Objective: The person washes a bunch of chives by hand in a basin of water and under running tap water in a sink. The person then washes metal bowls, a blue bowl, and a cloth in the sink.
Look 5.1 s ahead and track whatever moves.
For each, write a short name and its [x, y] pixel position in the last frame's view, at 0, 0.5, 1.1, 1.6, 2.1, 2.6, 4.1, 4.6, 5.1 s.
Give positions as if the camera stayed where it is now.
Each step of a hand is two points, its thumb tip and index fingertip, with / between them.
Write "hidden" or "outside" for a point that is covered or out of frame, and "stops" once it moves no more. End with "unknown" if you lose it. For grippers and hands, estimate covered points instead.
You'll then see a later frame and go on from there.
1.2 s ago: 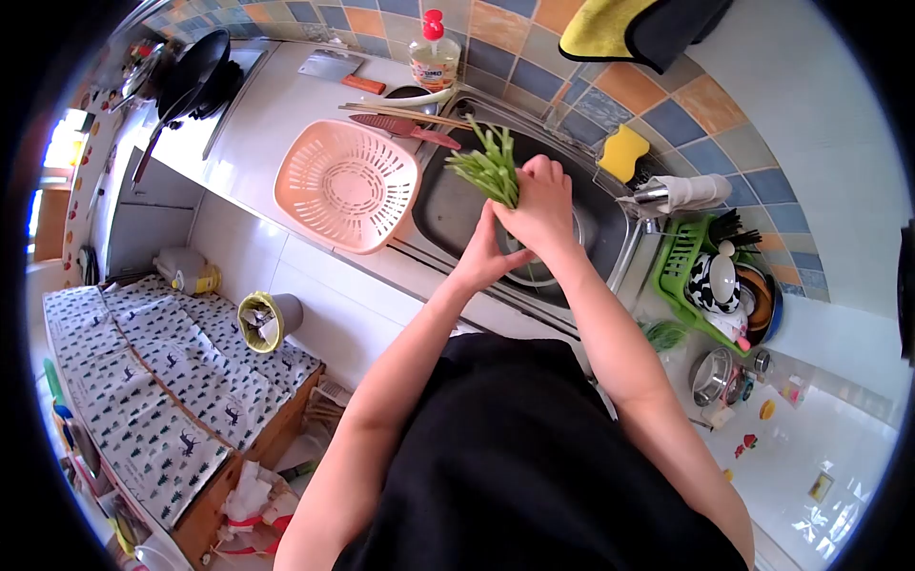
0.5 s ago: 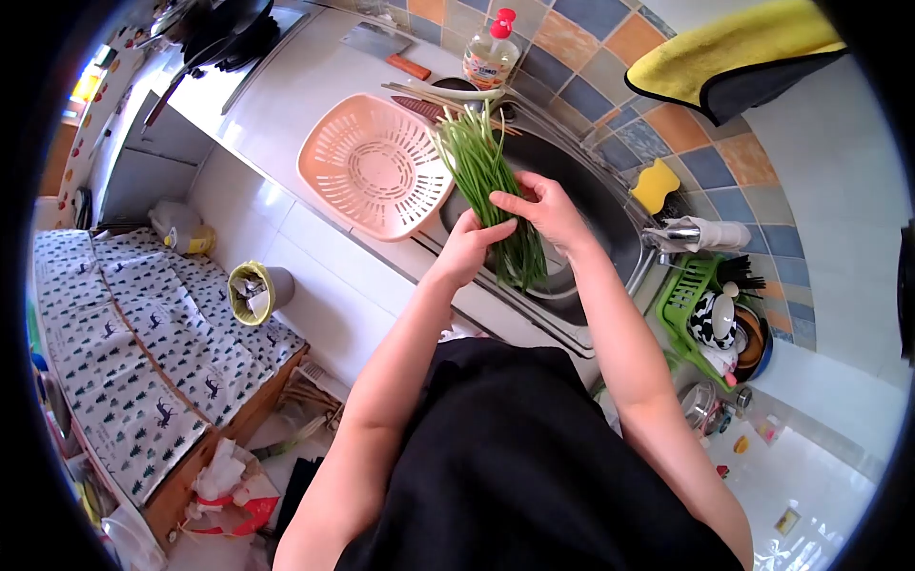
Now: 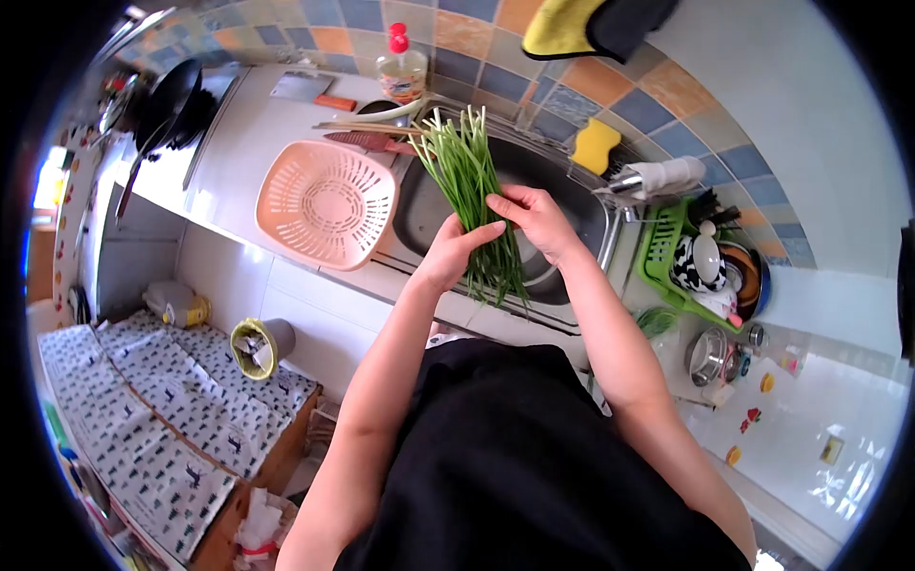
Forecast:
bunch of loose green chives: [473, 203] [527, 155] [533, 198] [658, 263] [758, 307] [766, 292] [526, 193] [523, 229] [500, 209]
blue metal bowl: [763, 283] [763, 283] [763, 283] [763, 283] [763, 283] [760, 288] [545, 217] [572, 211] [564, 196]
left hand: [495, 224]/[499, 210] [540, 157]/[555, 157] [549, 204]/[549, 199] [665, 285]/[667, 283] [756, 327]/[753, 327] [768, 309]/[761, 299] [548, 209]/[551, 212] [540, 191]/[526, 194] [526, 200]/[512, 199]
right hand: [492, 197]/[481, 199] [590, 230]/[586, 204] [658, 287]/[667, 275] [727, 322]/[736, 321] [745, 328]/[762, 336] [752, 312]/[769, 317] [570, 270]/[593, 243] [602, 264]/[622, 230] [650, 239]/[654, 242]

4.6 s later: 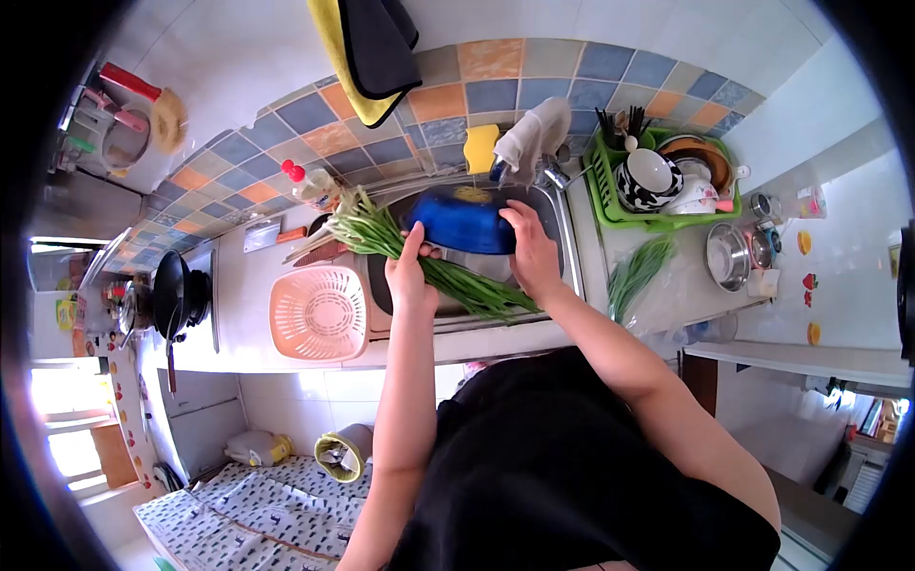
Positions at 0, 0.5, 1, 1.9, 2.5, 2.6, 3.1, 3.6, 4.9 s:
bunch of loose green chives: [422, 261] [396, 258] [379, 274] [352, 242] [345, 261] [343, 265] [359, 250] [367, 252] [357, 239]
blue metal bowl: [462, 221] [450, 214] [433, 217] [409, 226] [413, 245] [402, 246] [426, 241] [428, 259] [399, 225]
light grey dishcloth: [533, 137] [533, 137] [527, 134] [409, 212] [472, 234] [459, 246] [413, 209] [456, 237] [481, 277]
left hand: [415, 227]/[408, 236] [412, 240]/[402, 246] [385, 255]/[380, 260] [377, 237]/[389, 234] [363, 248]/[368, 247] [355, 249]/[358, 244] [380, 247]/[388, 240] [391, 252]/[398, 251] [385, 232]/[388, 241]
right hand: [517, 245]/[504, 210] [537, 198]/[545, 198] [507, 139]/[537, 133] [403, 267]/[388, 228] [432, 182]/[421, 179] [432, 203]/[427, 182] [391, 270]/[376, 230] [399, 183]/[392, 180] [460, 257]/[465, 229]

